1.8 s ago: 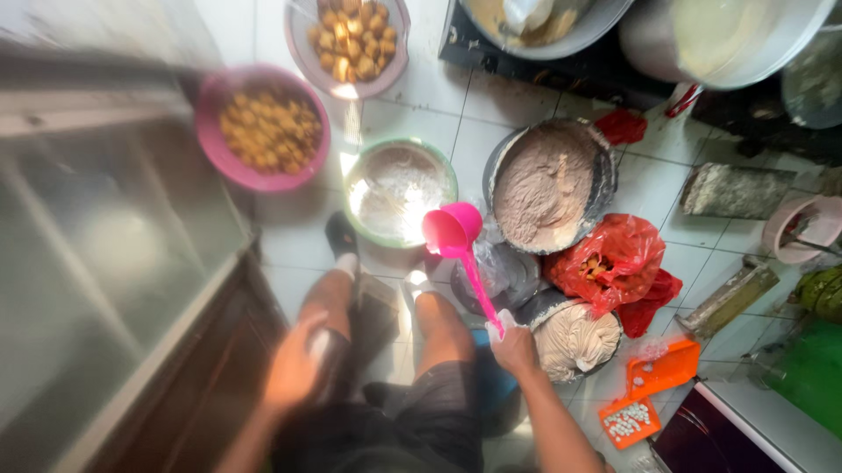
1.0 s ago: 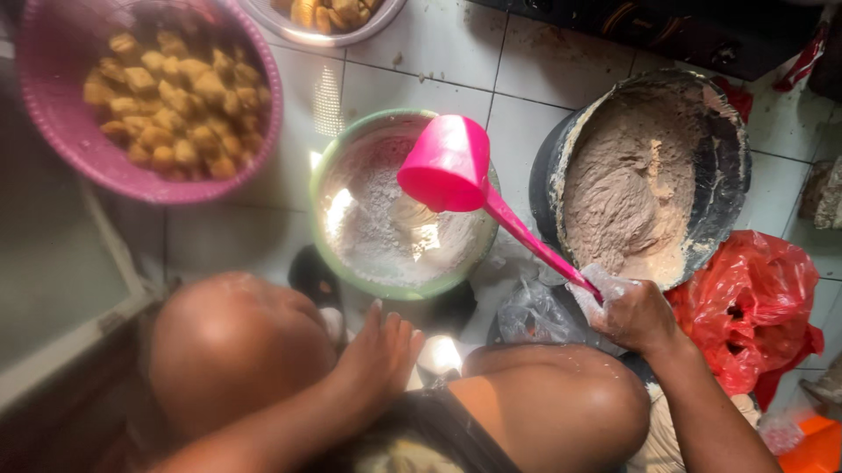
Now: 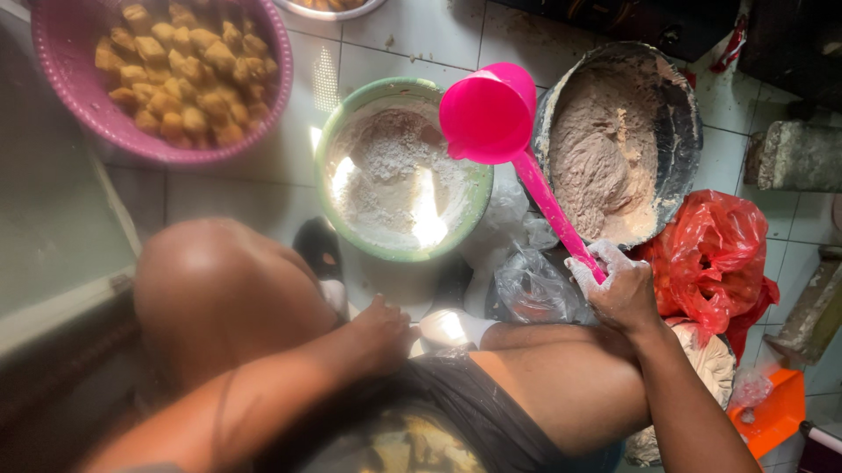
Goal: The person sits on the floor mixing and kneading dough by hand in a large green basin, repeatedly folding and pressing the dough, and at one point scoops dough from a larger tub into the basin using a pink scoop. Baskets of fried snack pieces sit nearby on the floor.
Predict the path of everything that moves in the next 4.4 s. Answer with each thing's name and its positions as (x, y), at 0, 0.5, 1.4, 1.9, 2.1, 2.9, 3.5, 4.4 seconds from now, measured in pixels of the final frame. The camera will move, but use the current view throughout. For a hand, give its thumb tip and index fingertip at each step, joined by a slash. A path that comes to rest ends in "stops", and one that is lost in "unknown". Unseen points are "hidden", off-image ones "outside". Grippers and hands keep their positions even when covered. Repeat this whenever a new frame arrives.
pink plastic scoop: (497, 129) (463, 129) (410, 125) (516, 57) (509, 89) (498, 117) (496, 123) (486, 135)
green plastic basin: (404, 169) (404, 169) (404, 169) (404, 169) (404, 169) (390, 167) (385, 182) (392, 180)
white floury dough: (399, 177) (399, 177) (399, 177) (399, 177) (399, 177) (399, 177) (399, 177) (384, 186)
left hand: (404, 340)/(402, 337) (404, 335)/(405, 330) (406, 338)/(403, 327) (399, 327)/(404, 316) (412, 287)/(403, 248) (344, 221)/(330, 219) (344, 249)/(327, 243) (330, 242)/(312, 231)
right hand: (572, 262)/(585, 254) (552, 263)/(560, 256) (537, 271)/(538, 260) (523, 188)/(529, 198) (511, 169)/(514, 178) (483, 210)/(485, 221) (482, 212)/(496, 205) (463, 211)/(473, 202)

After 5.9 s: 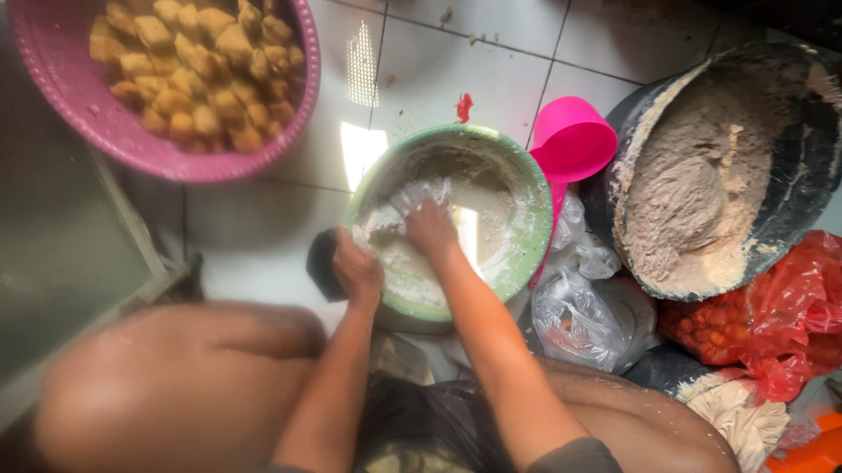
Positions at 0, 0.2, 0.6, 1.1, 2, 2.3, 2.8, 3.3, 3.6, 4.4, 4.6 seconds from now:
white floury dough: (445, 227) (436, 228) (422, 230) (435, 230) (434, 228) (434, 225) (429, 238) (434, 232) (429, 233) (438, 246) (440, 251)
left hand: (358, 241)/(350, 227) (359, 243)/(352, 235) (359, 234)/(354, 237) (360, 243)/(349, 237) (355, 249)/(344, 227) (356, 251)/(347, 229) (364, 229)/(357, 227) (361, 235)/(352, 234) (360, 237)/(352, 231) (371, 262)/(345, 238) (368, 222)/(360, 231)
right hand: (398, 222)/(392, 193) (412, 246)/(412, 212) (456, 204)/(466, 182) (388, 224)/(409, 189) (379, 228)/(395, 183) (410, 196)/(410, 190) (411, 261)/(430, 216) (394, 204)/(406, 208) (413, 266)/(402, 230) (420, 281)/(422, 232) (454, 263)/(470, 247)

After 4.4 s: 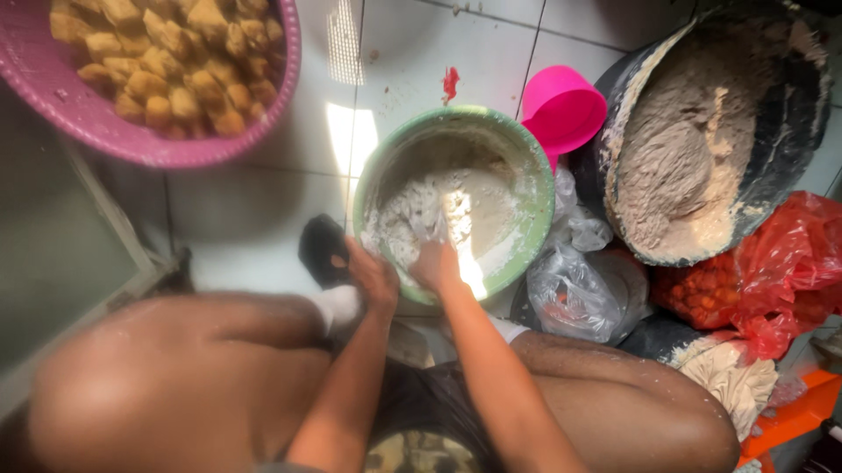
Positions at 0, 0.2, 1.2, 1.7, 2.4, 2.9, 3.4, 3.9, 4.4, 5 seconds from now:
left hand: (366, 240)/(339, 218) (361, 200)/(353, 210) (362, 194)/(356, 199) (362, 194)/(358, 201) (363, 201)/(357, 207) (368, 194)/(361, 199) stops
right hand: (416, 260)/(416, 211) (450, 239)/(465, 223) (415, 248)/(435, 202) (449, 215)/(458, 204) (424, 221)/(430, 178) (430, 224)/(456, 186) (493, 163)/(495, 160) (412, 173)/(436, 168) (434, 274)/(439, 237) (456, 248)/(469, 207)

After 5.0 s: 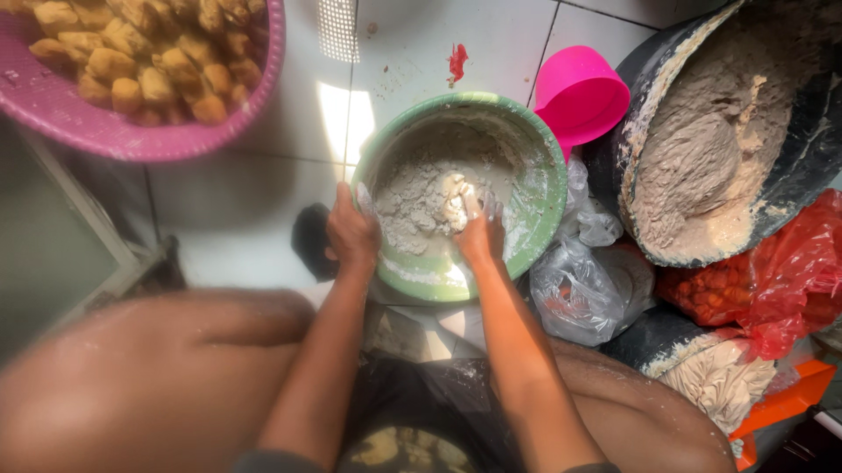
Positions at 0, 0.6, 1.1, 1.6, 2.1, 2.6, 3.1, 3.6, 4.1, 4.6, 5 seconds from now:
green plastic basin: (459, 197) (454, 172) (454, 178) (461, 179) (453, 179) (456, 181) (457, 182) (456, 181) (460, 183) (471, 162) (452, 166)
white floury dough: (430, 205) (441, 188) (437, 195) (440, 197) (438, 189) (432, 197) (430, 189) (429, 194) (421, 197) (431, 181) (420, 181)
left hand: (360, 179)/(354, 189) (376, 234)/(352, 230) (349, 176)/(343, 164) (354, 171)/(351, 172) (354, 178)/(349, 171) (352, 176)/(353, 177) (352, 181)/(350, 181) (353, 178)/(353, 180) (357, 200)/(352, 181) (366, 187)/(367, 182) (350, 185)/(348, 187)
right hand: (453, 233)/(469, 192) (446, 222)/(458, 206) (505, 221)/(474, 211) (496, 187)/(458, 179) (391, 161)/(406, 153) (473, 196)/(447, 198) (440, 190)/(416, 186) (460, 202)/(457, 212) (446, 207)/(419, 200) (466, 188)/(445, 176) (436, 193)/(449, 171)

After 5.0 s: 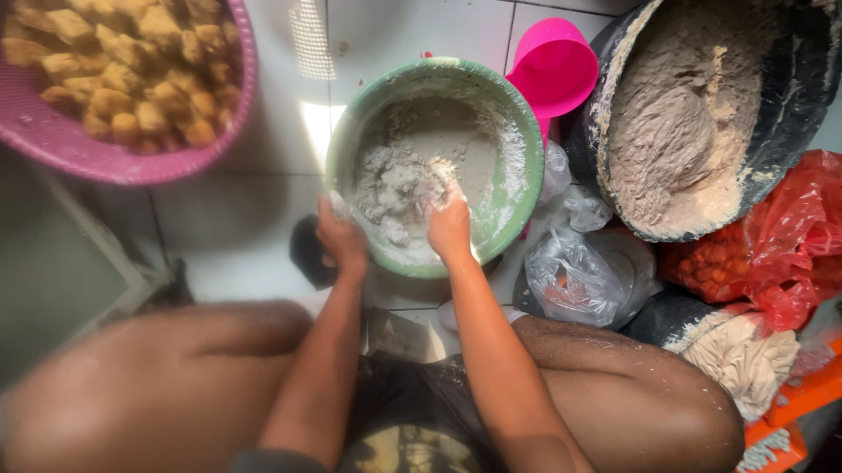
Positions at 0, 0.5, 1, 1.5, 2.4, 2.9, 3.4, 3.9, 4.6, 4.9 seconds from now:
green plastic basin: (434, 167) (433, 157) (432, 172) (435, 179) (438, 169) (440, 179) (447, 184) stops
white floury dough: (407, 185) (405, 177) (413, 187) (412, 191) (417, 187) (412, 199) (418, 199) (419, 196) (415, 202) (419, 206)
left hand: (339, 194)/(339, 197) (324, 152)/(289, 133) (338, 178)/(327, 183) (339, 193)/(324, 194) (344, 182)/(333, 187) (342, 198)/(329, 200) (355, 180)/(342, 183) (357, 179)/(341, 174) (358, 182)/(349, 185) (360, 177)/(352, 191)
right hand: (422, 194)/(434, 173) (410, 217)/(427, 204) (455, 161)/(482, 131) (438, 136)/(459, 129) (486, 123)/(479, 119) (413, 130)/(433, 152) (397, 229)/(416, 193) (450, 130)/(455, 136) (394, 173)/(415, 148) (422, 245)/(421, 204)

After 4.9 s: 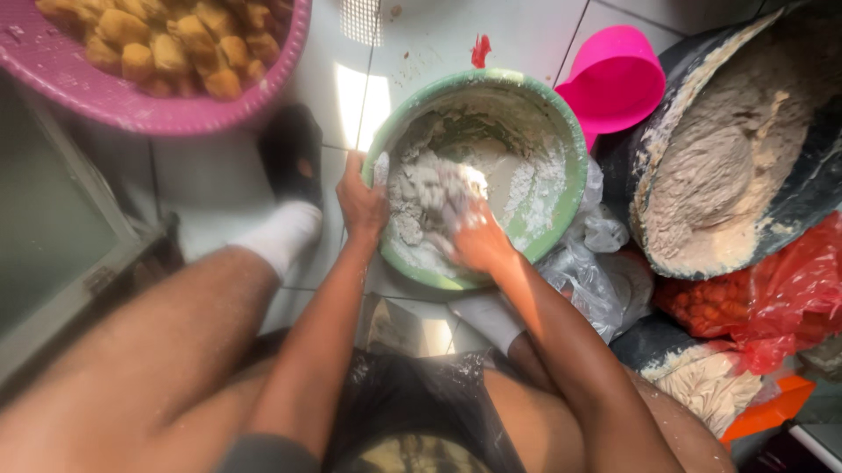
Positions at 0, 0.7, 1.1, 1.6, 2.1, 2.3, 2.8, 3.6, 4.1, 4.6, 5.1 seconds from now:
white floury dough: (435, 196) (436, 195) (434, 195) (437, 198) (438, 198) (436, 200) (448, 193) (454, 202) (449, 198) (453, 201) (456, 197)
left hand: (384, 157)/(371, 169) (386, 165)/(375, 168) (384, 159)/(375, 167) (381, 159)/(376, 166) (388, 168)/(374, 175) stops
right hand: (431, 236)/(439, 193) (436, 134)/(452, 150) (413, 158)/(441, 134) (434, 265)/(437, 217) (438, 163)/(448, 164) (428, 166)/(452, 178) (429, 214)/(452, 182) (534, 187)/(534, 177) (483, 168)/(497, 154) (440, 247)/(481, 215) (443, 247)/(489, 200)

